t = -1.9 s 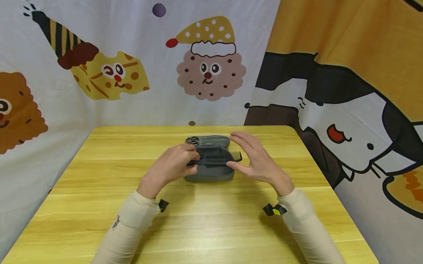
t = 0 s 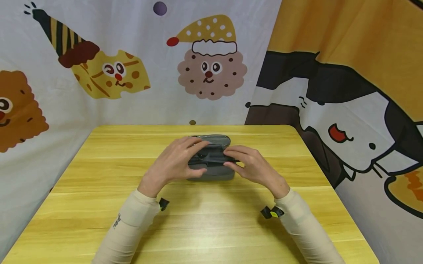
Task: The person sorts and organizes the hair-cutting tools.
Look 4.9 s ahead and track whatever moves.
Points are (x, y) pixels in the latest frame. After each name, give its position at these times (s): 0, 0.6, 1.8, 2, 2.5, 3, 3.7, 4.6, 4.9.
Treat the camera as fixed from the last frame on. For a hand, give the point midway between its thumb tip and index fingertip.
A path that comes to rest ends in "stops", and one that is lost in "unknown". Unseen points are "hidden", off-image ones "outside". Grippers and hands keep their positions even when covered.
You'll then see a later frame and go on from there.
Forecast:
long black comb: (215, 160) (217, 156) (218, 153) stops
left hand: (209, 158) (208, 151) (208, 147) (209, 147) (212, 149) (207, 147) (204, 147) (200, 146) (199, 146)
right hand: (225, 161) (226, 158) (227, 159) (228, 158) (229, 158) (229, 157) (229, 159) (230, 148) (234, 143)

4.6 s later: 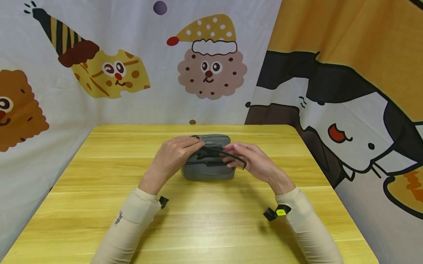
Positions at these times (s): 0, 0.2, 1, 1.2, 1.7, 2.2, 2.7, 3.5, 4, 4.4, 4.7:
long black comb: (219, 152) (218, 151) (213, 148) (211, 148) (208, 150) (207, 154) (207, 156) (210, 163) (212, 167) stops
left hand: (200, 146) (199, 146) (194, 147) (193, 148) (190, 153) (187, 156) (187, 158) (191, 164) (195, 167) stops
right hand: (230, 148) (233, 143) (239, 142) (239, 143) (237, 150) (233, 157) stops

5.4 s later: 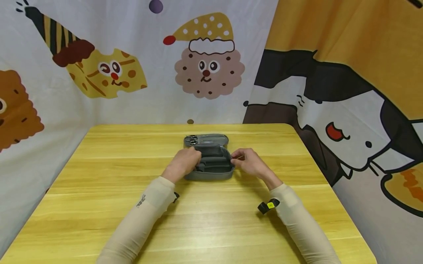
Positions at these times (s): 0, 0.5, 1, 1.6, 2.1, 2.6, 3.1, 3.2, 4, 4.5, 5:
left hand: (195, 166) (195, 162) (196, 167) (204, 158) (197, 141) (185, 127) (181, 126) (181, 128) (188, 141) stops

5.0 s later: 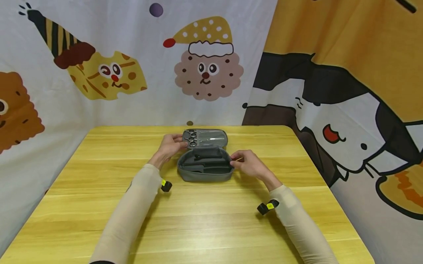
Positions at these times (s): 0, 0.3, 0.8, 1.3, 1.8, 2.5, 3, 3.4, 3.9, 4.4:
left hand: (187, 139) (186, 138) (186, 137) (185, 138) (186, 145) (186, 151) (185, 154) (186, 155) (185, 156) (195, 156)

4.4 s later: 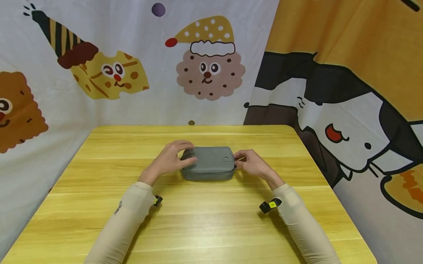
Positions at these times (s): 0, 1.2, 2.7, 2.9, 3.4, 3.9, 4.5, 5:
right hand: (234, 161) (234, 161) (235, 150) (234, 149) (232, 147) (226, 149) stops

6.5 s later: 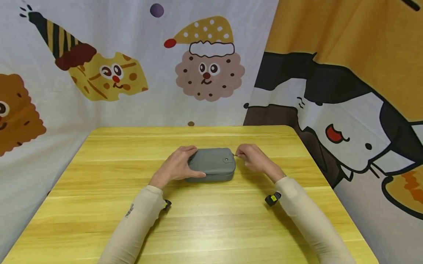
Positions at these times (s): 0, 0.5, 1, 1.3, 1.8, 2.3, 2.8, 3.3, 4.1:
right hand: (239, 156) (242, 167) (238, 174) (233, 176) (218, 178) (214, 179) (212, 182) (216, 173) (217, 161)

